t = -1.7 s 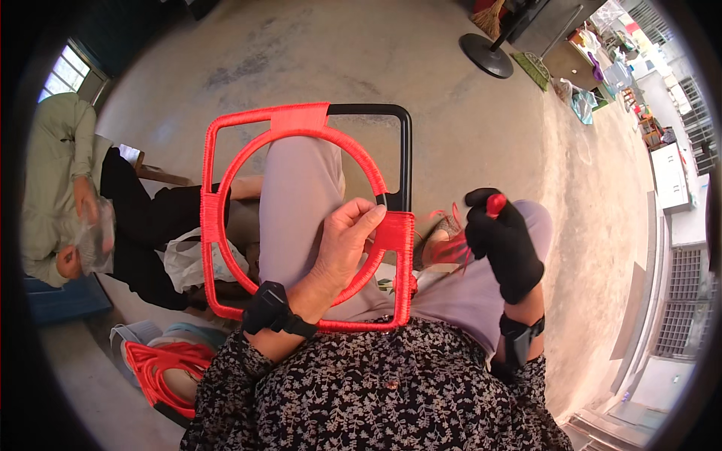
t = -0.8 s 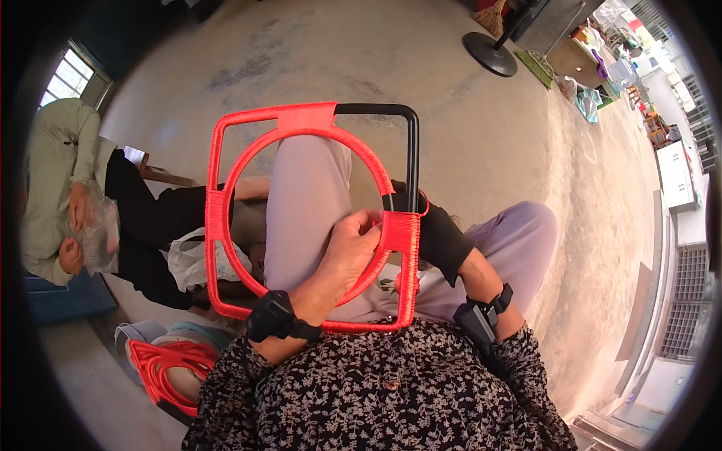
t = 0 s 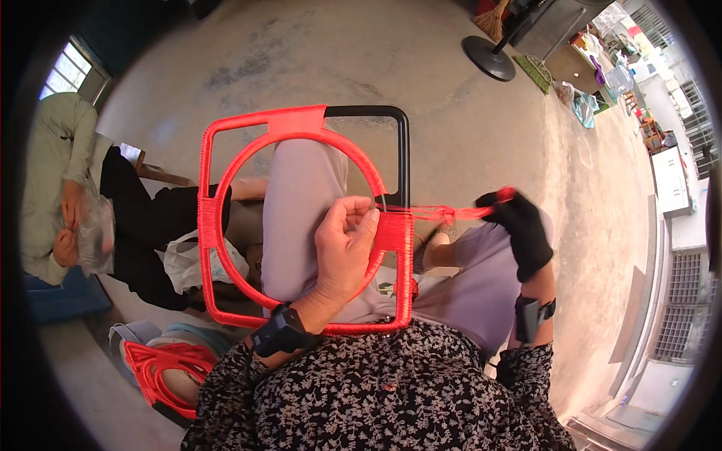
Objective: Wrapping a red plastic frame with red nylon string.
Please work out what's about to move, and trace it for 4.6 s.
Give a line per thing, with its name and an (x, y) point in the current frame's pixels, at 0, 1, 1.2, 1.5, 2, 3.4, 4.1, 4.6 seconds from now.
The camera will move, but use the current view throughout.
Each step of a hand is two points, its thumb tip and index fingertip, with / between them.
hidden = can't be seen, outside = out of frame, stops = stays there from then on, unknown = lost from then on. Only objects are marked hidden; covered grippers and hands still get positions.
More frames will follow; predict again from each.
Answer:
red nylon string bundle: (465, 211) (451, 209) (445, 214) (481, 182) (399, 192) (453, 214) (457, 223) (539, 221)
left hand: (375, 213)/(370, 204) (383, 211)/(390, 221) (381, 210)/(389, 222) (377, 206)/(385, 209) (374, 208)/(378, 202) (387, 214)/(389, 208) (381, 211)/(386, 219) (407, 212)/(404, 217)
right hand: (495, 208)/(493, 201) (470, 190)/(451, 187) (439, 212)/(438, 202) (478, 189)/(477, 182) (439, 199)/(436, 185) (452, 204)/(445, 220) (451, 225)/(447, 219) (552, 219)/(550, 206)

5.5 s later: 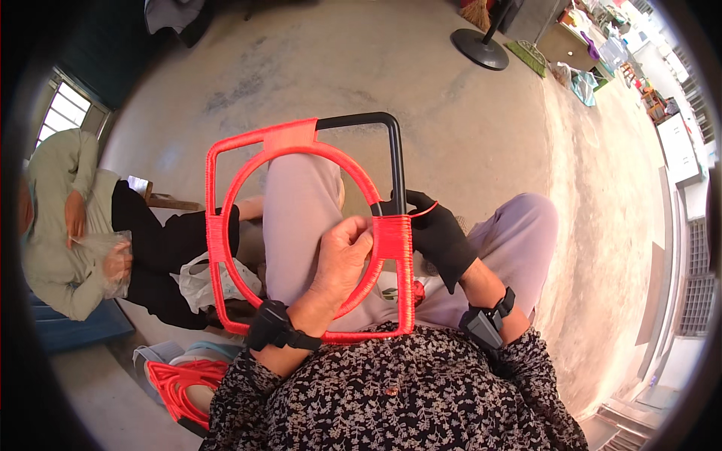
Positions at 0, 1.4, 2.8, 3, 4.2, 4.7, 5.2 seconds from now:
red nylon string bundle: (424, 210) (450, 226) (554, 221) (535, 201) (365, 192) (521, 211) (444, 211)
left hand: (375, 228)/(380, 230) (377, 219)/(385, 219) (397, 229)/(409, 230) (374, 218)/(394, 220) (364, 218)/(380, 213) (368, 218)/(374, 207) (377, 220)/(379, 216)
right hand: (394, 225)/(399, 195) (434, 219)/(421, 217) (548, 209)/(548, 205) (549, 189)/(546, 176) (406, 219)/(399, 211) (550, 185)/(535, 179) (449, 200)/(435, 214)

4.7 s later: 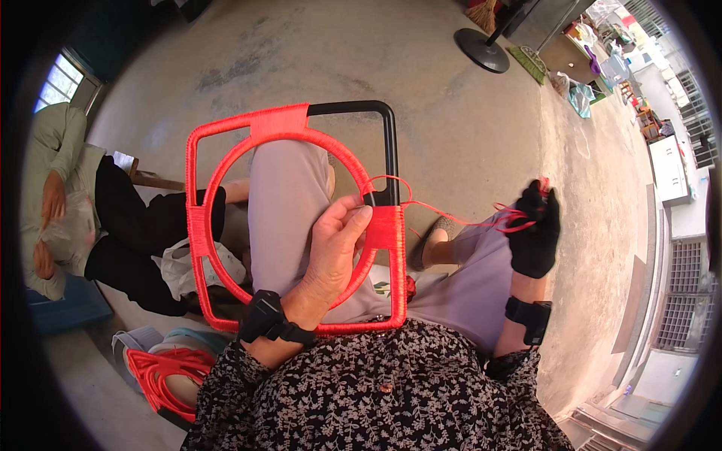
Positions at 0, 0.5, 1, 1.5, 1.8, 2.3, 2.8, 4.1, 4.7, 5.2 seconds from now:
red nylon string bundle: (517, 214) (444, 209) (493, 194) (446, 204) (418, 211) (394, 203) (451, 208) (420, 210) (520, 224) (367, 167)
left hand: (364, 210)/(371, 199) (373, 213)/(375, 209) (369, 208)/(375, 212) (378, 220)/(383, 218) (370, 218)/(372, 211) (369, 215)/(362, 200) (365, 206)/(369, 207) (373, 212)/(386, 224) (383, 212)/(400, 227) (350, 203)/(368, 197)
right hand: (547, 192)/(532, 184) (450, 198)/(434, 211) (482, 203)/(486, 191) (384, 253)/(381, 221) (403, 207)/(387, 196) (406, 214)/(406, 170) (461, 187)/(446, 183) (409, 212)/(406, 219) (555, 192)/(542, 187) (397, 221)/(379, 186)

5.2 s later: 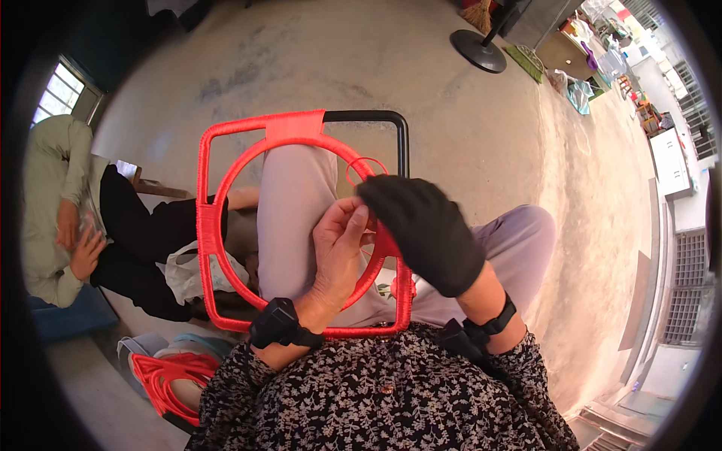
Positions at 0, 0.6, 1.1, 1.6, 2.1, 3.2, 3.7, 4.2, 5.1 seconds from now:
square frame with inner ring, red-wrapped: (303, 223) (303, 222) (302, 222) (300, 222) (299, 223) (307, 209) (331, 202) (327, 227) (324, 234)
red nylon string bundle: (365, 170) (390, 201) (379, 201) (522, 209) (437, 214) (485, 208) (485, 226) (538, 227) (422, 160)
left hand: (350, 205)/(368, 199) (368, 220)/(378, 213) (373, 213)/(381, 212) (369, 212)/(378, 204) (377, 217)/(385, 209) (385, 212)/(387, 224) (408, 222)/(407, 234) (401, 225)/(408, 226) (389, 224)/(391, 214)
right hand: (396, 223)/(377, 188) (456, 197)/(444, 189) (400, 213)/(389, 214) (520, 200)/(521, 188) (435, 210)/(427, 210) (484, 207)/(479, 196) (479, 227)/(474, 219) (545, 213)/(546, 201) (420, 158)/(417, 165)

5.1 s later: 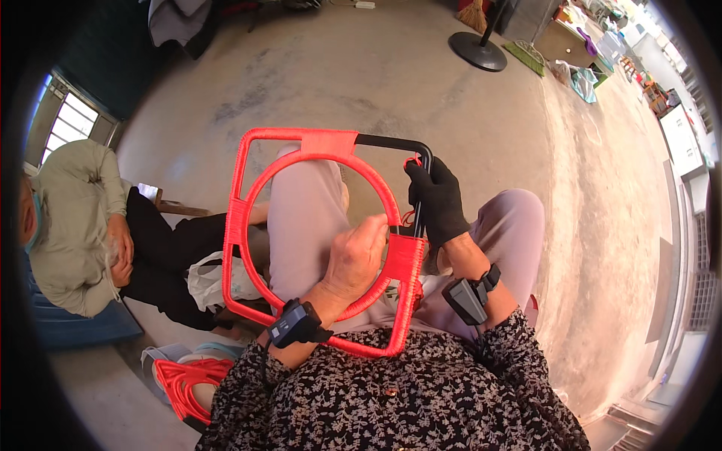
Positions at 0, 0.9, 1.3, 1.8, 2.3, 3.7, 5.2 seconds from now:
red nylon string bundle: (413, 165) (492, 228) (433, 226) (413, 222) (549, 215) (513, 201) (458, 240)
left hand: (384, 228)/(386, 219) (384, 232)/(389, 236) (385, 240)/(386, 236) (373, 233)/(369, 224) (372, 225)/(377, 226) (378, 227)/(385, 227) (375, 226)/(378, 218)
right hand: (410, 163)/(409, 170) (490, 231)/(479, 219) (406, 242)/(409, 205) (415, 233)/(414, 216) (561, 198)/(559, 197) (507, 214)/(508, 213) (446, 242)/(447, 220)

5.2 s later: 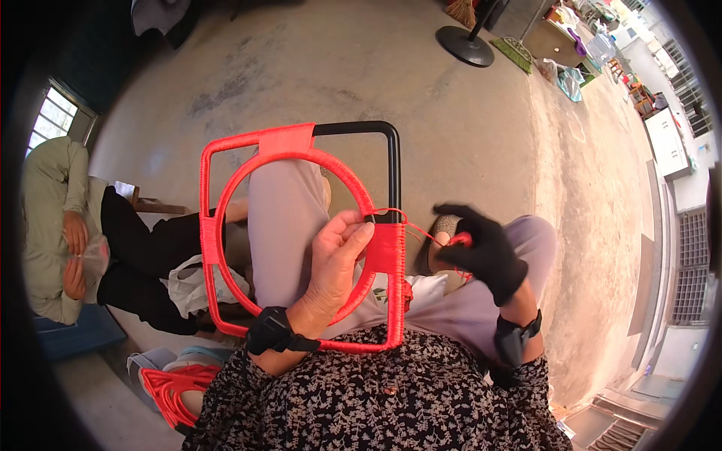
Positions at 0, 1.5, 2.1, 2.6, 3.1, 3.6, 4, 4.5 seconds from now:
red nylon string bundle: (455, 240) (555, 223) (413, 213) (415, 217) (423, 215) (430, 213) (391, 223) (429, 213)
left hand: (369, 226)/(371, 216) (397, 242)/(402, 238) (367, 229)/(374, 226) (374, 232)/(372, 221) (391, 246)/(386, 223) (375, 234)/(378, 233) (345, 212)/(364, 228) (349, 211)/(361, 215)
right hand: (444, 242)/(443, 219) (572, 211)/(572, 206) (389, 222)/(381, 209) (404, 235)/(398, 235) (395, 240)/(390, 225) (444, 203)/(428, 204) (399, 230)/(395, 217) (437, 216)/(427, 206)

